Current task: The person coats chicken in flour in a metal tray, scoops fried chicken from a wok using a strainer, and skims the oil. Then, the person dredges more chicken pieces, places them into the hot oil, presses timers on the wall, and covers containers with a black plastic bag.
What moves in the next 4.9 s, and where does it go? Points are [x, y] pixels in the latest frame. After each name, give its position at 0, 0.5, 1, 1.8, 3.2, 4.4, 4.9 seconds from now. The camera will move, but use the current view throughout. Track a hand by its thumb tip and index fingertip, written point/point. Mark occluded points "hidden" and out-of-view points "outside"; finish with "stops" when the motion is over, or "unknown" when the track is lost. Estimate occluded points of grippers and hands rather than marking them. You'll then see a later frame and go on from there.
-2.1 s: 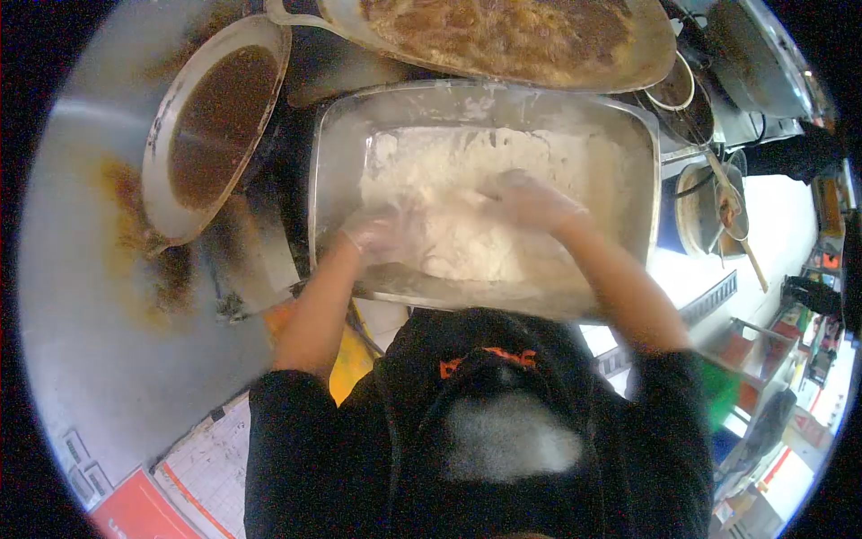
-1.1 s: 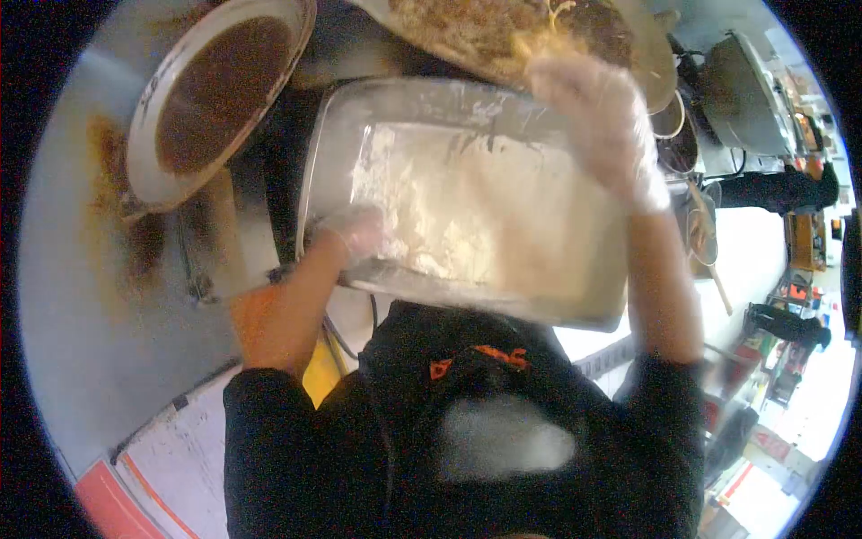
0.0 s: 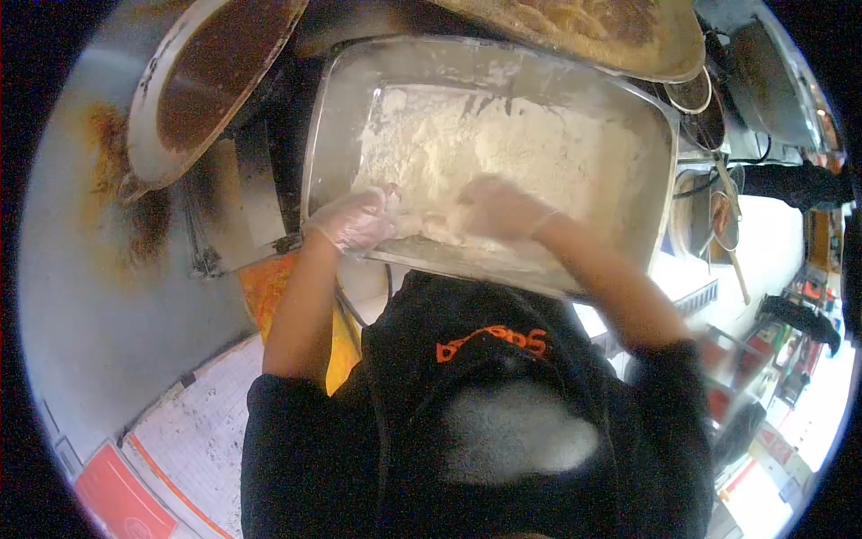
floured chicken piece: [455, 220] [470, 217] [486, 215] [557, 181] hidden hidden hidden
floured chicken piece: [401, 218] hidden hidden [383, 178] hidden hidden hidden
long floured chicken piece: hidden hidden hidden hidden hidden [440, 218] [447, 235]
left hand: [391, 217]/[393, 214] [376, 206]/[378, 204] [367, 206]/[371, 202] [392, 190]/[394, 176] [523, 144]/[514, 119] [435, 231]/[442, 218] [432, 240]/[424, 224]
right hand: [466, 209]/[457, 197] [424, 230]/[410, 223] [490, 216]/[482, 197] [564, 181]/[573, 160] [623, 183]/[609, 170] [542, 262]/[536, 246] [547, 271]/[559, 251]

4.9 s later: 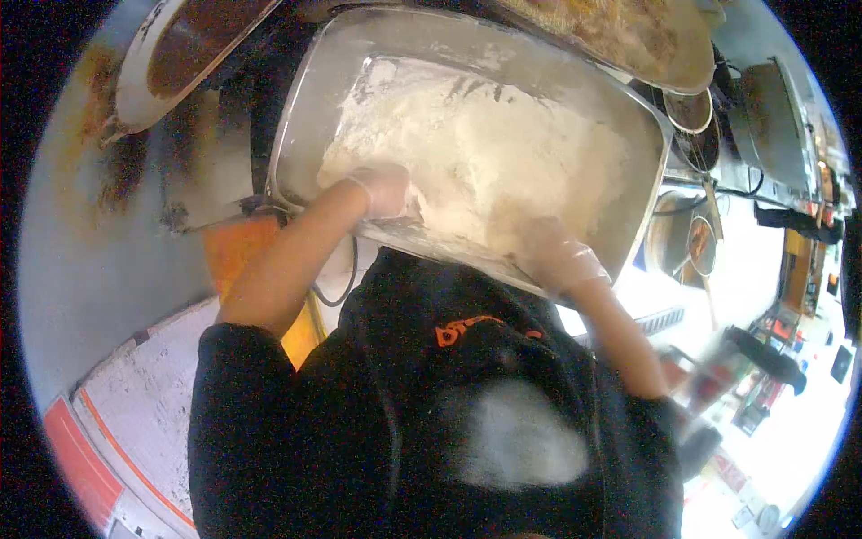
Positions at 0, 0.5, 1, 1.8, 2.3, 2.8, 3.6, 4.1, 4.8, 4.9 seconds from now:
long floured chicken piece: [415, 205] [468, 187] [460, 145] hidden outside hidden hidden hidden hidden hidden
floured chicken piece: [509, 229] [524, 214] [544, 197] [737, 23] hidden hidden hidden hidden hidden hidden
left hand: [399, 207]/[393, 191] [451, 204]/[464, 195] [435, 162]/[454, 138] unknown
right hand: [511, 251]/[526, 235] [536, 226]/[537, 210] [554, 206]/[562, 191] [743, 35]/[732, 32] outside [684, 208]/[685, 180] [525, 139]/[525, 119] [491, 205]/[493, 193] [512, 208]/[508, 196] [517, 208]/[512, 195]

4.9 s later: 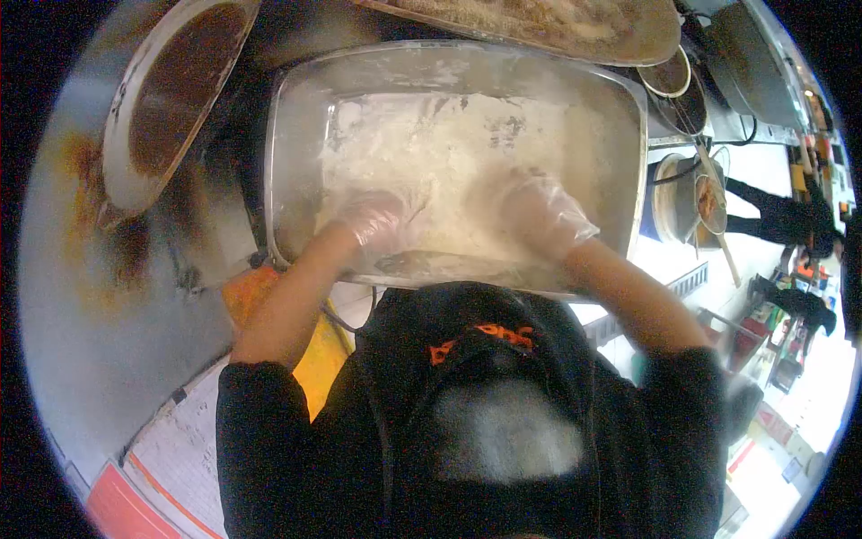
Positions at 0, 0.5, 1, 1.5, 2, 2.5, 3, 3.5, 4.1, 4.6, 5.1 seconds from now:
floured chicken piece: hidden hidden [501, 191] [585, 3] hidden hidden hidden hidden hidden hidden hidden
floured chicken piece: hidden hidden hidden [390, 196] [406, 65] outside hidden hidden hidden hidden hidden
left hand: [409, 226]/[393, 222] [427, 221]/[433, 200] [407, 232]/[394, 228] [383, 226]/[381, 219] [434, 94]/[440, 80] outside unknown
right hand: [507, 215]/[501, 203] [526, 212]/[531, 201] [520, 201]/[517, 198] [633, 32]/[625, 28] outside [654, 247]/[664, 195] [609, 208]/[598, 179] [452, 142]/[455, 120] [478, 185]/[475, 183] [485, 189]/[484, 168] [541, 244]/[536, 224]

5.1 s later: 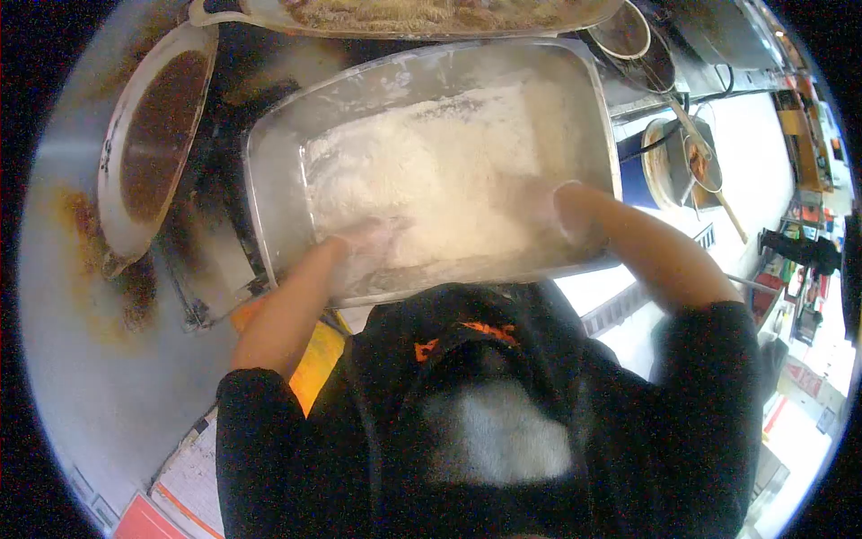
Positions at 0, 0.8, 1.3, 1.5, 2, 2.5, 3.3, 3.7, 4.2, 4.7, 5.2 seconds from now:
left hand: [412, 230]/[412, 231] [424, 185]/[398, 143] [405, 195]/[395, 158] [382, 179]/[377, 159] [365, 214]/[364, 202] [420, 241]/[431, 233] [361, 141]/[348, 132] [481, 263]/[480, 192] [299, 320]/[290, 310] unknown
right hand: [518, 232]/[513, 213] [431, 195]/[417, 152] [429, 152]/[428, 124] [408, 163]/[401, 133] [448, 175]/[445, 158] [434, 212]/[432, 197] [463, 270]/[433, 237] [473, 183]/[455, 163] [516, 123]/[510, 99] [300, 248]/[270, 239] [240, 320]/[222, 320]

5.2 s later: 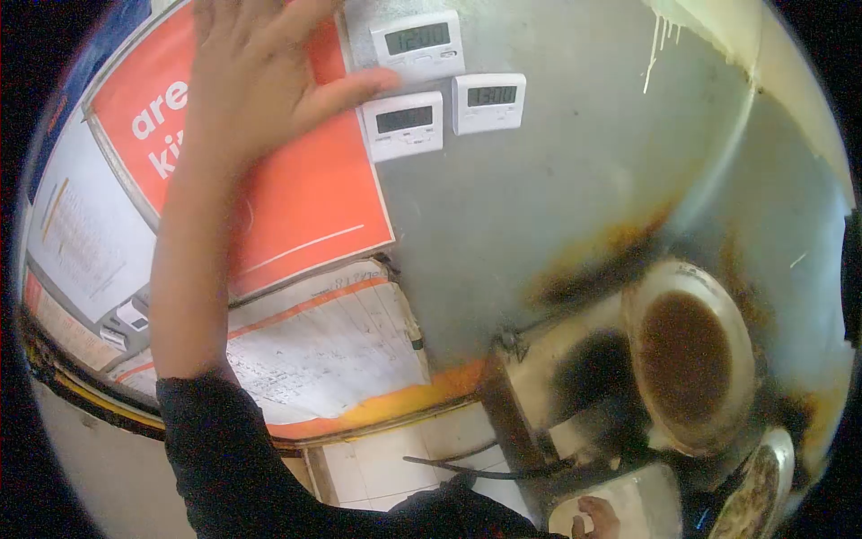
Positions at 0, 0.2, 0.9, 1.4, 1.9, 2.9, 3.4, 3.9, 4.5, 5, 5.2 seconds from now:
rectangular metal flour tray: [613, 515] [613, 515] [613, 515] [613, 515] outside outside outside outside outside outside [191, 536]
left hand: [386, 68]/outside [409, 48]/outside [415, 45]/outside [385, 20]/outside [453, 408]/[446, 380] outside outside unknown
right hand: [580, 516]/[585, 502] [582, 513]/[588, 498] [575, 522]/[581, 508] [578, 529]/[584, 514] outside unknown

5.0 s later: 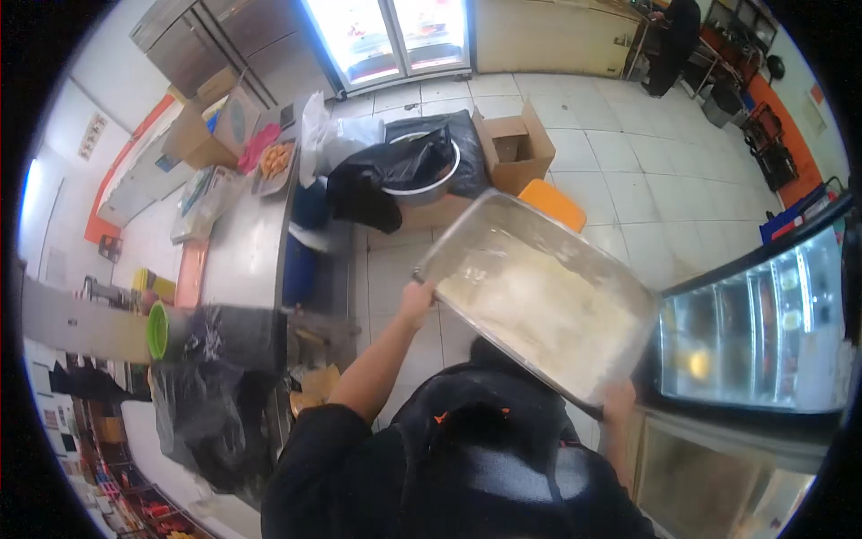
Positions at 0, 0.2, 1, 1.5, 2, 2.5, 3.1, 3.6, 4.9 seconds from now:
rectangular metal flour tray: [539, 299] [551, 268] [558, 211] [555, 215] [555, 215] [555, 215] [555, 215] [555, 215] hidden
round steel bowl with orange residue: [420, 170] [420, 170] [420, 170] [417, 165] [479, 141] [570, 186] [601, 163] [601, 163] hidden
black plastic bag: [377, 179] [377, 179] [392, 173] [338, 153] [340, 85] [423, 43] [507, 22] [566, 34] [569, 197]
left hand: [432, 286]/[436, 288] [477, 234]/[478, 236] [420, 172]/[410, 164] [323, 122]/[319, 127] [362, 46]/[338, 29] outside outside outside [513, 165]/[502, 155]
right hand: [607, 386]/[610, 378] [592, 356]/[596, 355] [537, 219]/[539, 225] [434, 182]/[437, 186] [509, 178]/[510, 176] [580, 237]/[583, 236] [550, 106]/[566, 96] [603, 66]/[585, 58] [612, 249]/[618, 257]

